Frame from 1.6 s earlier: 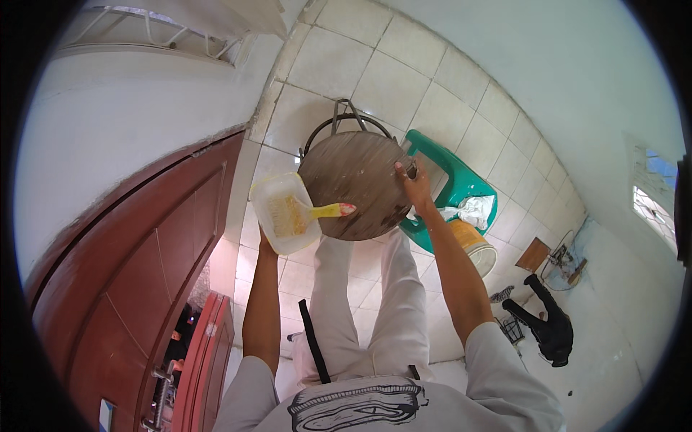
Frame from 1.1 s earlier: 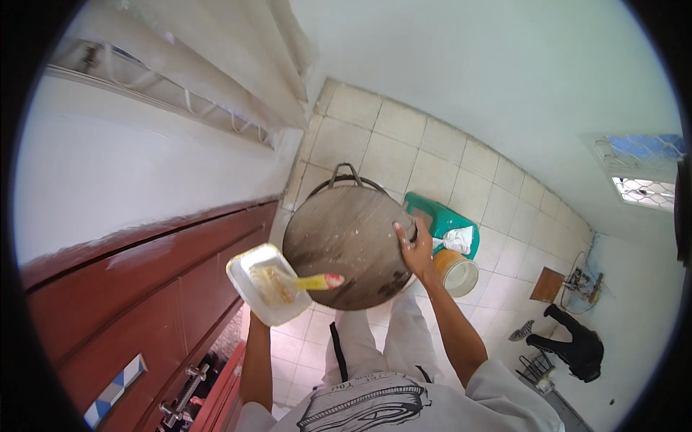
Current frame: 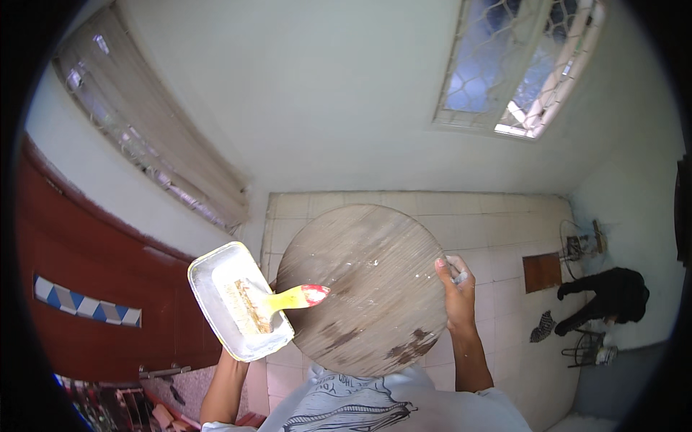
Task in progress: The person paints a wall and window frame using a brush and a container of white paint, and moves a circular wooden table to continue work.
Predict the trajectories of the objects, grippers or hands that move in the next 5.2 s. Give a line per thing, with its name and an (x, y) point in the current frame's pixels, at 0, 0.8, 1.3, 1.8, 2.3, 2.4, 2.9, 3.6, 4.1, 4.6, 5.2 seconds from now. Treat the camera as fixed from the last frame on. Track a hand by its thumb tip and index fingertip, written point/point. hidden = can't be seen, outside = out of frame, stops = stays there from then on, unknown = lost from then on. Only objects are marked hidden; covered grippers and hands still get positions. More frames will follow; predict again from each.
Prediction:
round wooden table with metal legs: (362, 289) (377, 321) (380, 315) (394, 294) (391, 288) (383, 293) (393, 286) (394, 282) (389, 272) stops
white plastic paint container: (240, 301) (303, 264) (313, 264) (327, 274) (333, 290) (330, 297) (346, 288) (329, 280) (285, 276) (274, 272) (286, 265)
yellow paintbrush with red tip: (276, 302) (328, 281) (335, 278) (349, 283) (349, 291) (346, 298) (362, 288) (342, 279) (299, 271) (287, 267) (303, 262)
left hand: (227, 293)/(251, 280) (297, 251)/(322, 252) (303, 250)/(326, 249) (316, 261)/(336, 258) (319, 279)/(334, 274) (319, 285)/(332, 280) (333, 282)/(344, 278) (317, 272)/(329, 263) (270, 276)/(283, 266) (263, 272)/(276, 263) (275, 261)/(291, 254)
right hand: (439, 261)/(435, 264) (439, 353)/(432, 354) (441, 348)/(435, 350) (445, 305)/(448, 303) (425, 279)/(430, 282) (413, 286)/(419, 288) (419, 274)/(425, 276) (419, 274)/(426, 270) (357, 303)/(357, 291) (331, 283)/(332, 272) (338, 278)/(338, 268)

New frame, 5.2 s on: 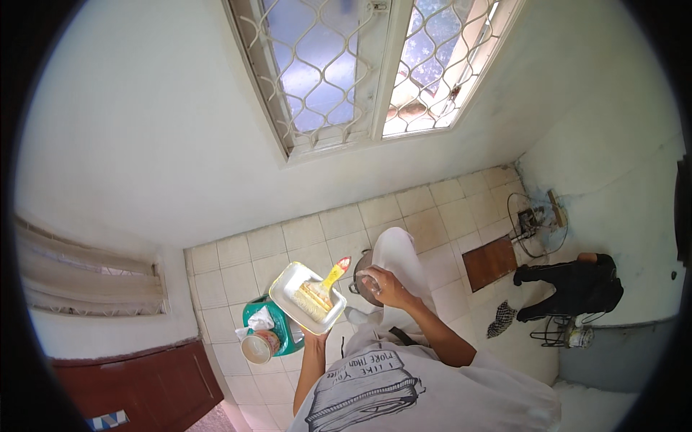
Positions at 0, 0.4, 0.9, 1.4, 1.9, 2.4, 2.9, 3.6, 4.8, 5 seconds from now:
white plastic paint container: (307, 298) (314, 271) (334, 199) (330, 186) (337, 141) (364, 89) (378, 72) (408, 41) outside outside
yellow paintbrush with red tip: (323, 287) (332, 261) (354, 196) (352, 181) (380, 97) (416, 24) (437, 7) outside outside outside
left hand: (294, 300)/(307, 285) (297, 271)/(312, 258) (321, 194)/(334, 186) (316, 177)/(333, 169) (308, 143)/(340, 129) (312, 79)/(357, 66) (315, 60)/(372, 51) (359, 15)/(401, 33) outside outside
right hand: (367, 282)/(363, 273) (372, 256)/(367, 248) (418, 193)/(414, 190) (412, 126)/(401, 132) (420, 78)/(397, 97) (422, 16)/(419, 22) outside/(444, 8) outside/(471, 0) (527, 10)/(508, 4) (529, 11)/(509, 3)

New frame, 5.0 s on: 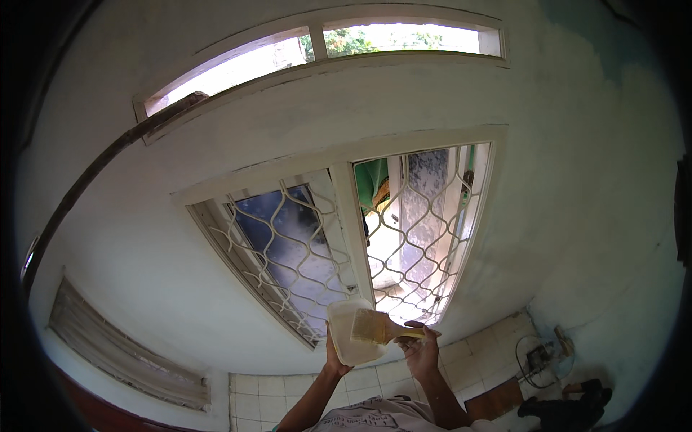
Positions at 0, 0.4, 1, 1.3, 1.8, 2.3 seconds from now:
white plastic paint container: (355, 332) (367, 300) (387, 221) (402, 227) (393, 258) (374, 292)
yellow paintbrush with red tip: (393, 329) (411, 289) (468, 165) (451, 206) (417, 248) (398, 282)
left hand: (327, 324)/(357, 317) (338, 292)/(365, 284) (349, 220)/(383, 203) (359, 219)/(401, 202) (355, 248)/(398, 240) (336, 281)/(379, 273)
right hand: (427, 326)/(410, 325) (443, 292)/(426, 289) (506, 161)/(496, 151) (479, 186)/(474, 183) (425, 231)/(426, 232) (405, 272)/(406, 273)

